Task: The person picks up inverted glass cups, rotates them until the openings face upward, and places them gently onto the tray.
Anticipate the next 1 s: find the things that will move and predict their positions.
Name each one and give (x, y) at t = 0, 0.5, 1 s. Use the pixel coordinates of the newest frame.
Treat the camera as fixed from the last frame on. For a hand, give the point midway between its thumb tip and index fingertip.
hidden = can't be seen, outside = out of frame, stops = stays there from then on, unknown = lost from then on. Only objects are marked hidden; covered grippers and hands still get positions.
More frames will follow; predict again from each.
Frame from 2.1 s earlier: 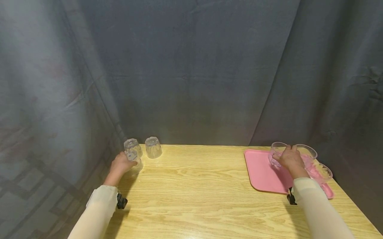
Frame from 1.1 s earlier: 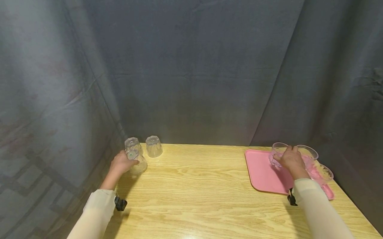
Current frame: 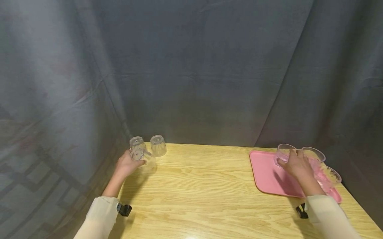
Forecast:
right hand: (290, 156) (283, 158) (279, 160)

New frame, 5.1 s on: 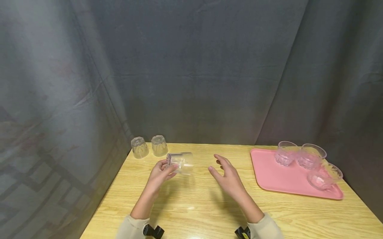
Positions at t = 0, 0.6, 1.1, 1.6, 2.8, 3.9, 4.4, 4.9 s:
clear faceted glass cup: (180, 163) (186, 163) (191, 164) (194, 164) (206, 161) (218, 161) (222, 160) (226, 160)
left hand: (174, 165) (180, 164) (186, 165) (188, 165) (201, 162) (214, 161) (218, 161) (222, 161)
right hand: (214, 162) (207, 162) (207, 162) (207, 161) (218, 158) (230, 156) (235, 157) (240, 157)

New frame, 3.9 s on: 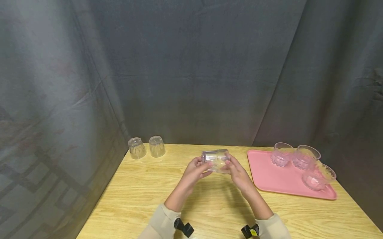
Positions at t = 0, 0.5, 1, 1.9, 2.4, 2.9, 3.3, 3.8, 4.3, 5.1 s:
clear faceted glass cup: (216, 161) (220, 161) (224, 161) (235, 160) (244, 160) (252, 160) (257, 160) (262, 162) (268, 162) (279, 165)
left hand: (212, 162) (216, 162) (220, 162) (232, 162) (240, 161) (249, 161) (253, 161) (258, 163) (259, 164) (258, 171)
right hand: (228, 157) (233, 157) (237, 157) (248, 164) (257, 161) (266, 164) (275, 161) (281, 160) (285, 158) (294, 161)

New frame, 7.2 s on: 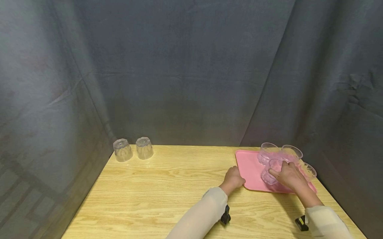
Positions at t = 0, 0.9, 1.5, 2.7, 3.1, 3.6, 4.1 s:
left hand: (245, 180) (245, 180) (245, 181) (244, 177) (237, 173) (225, 168) (207, 161)

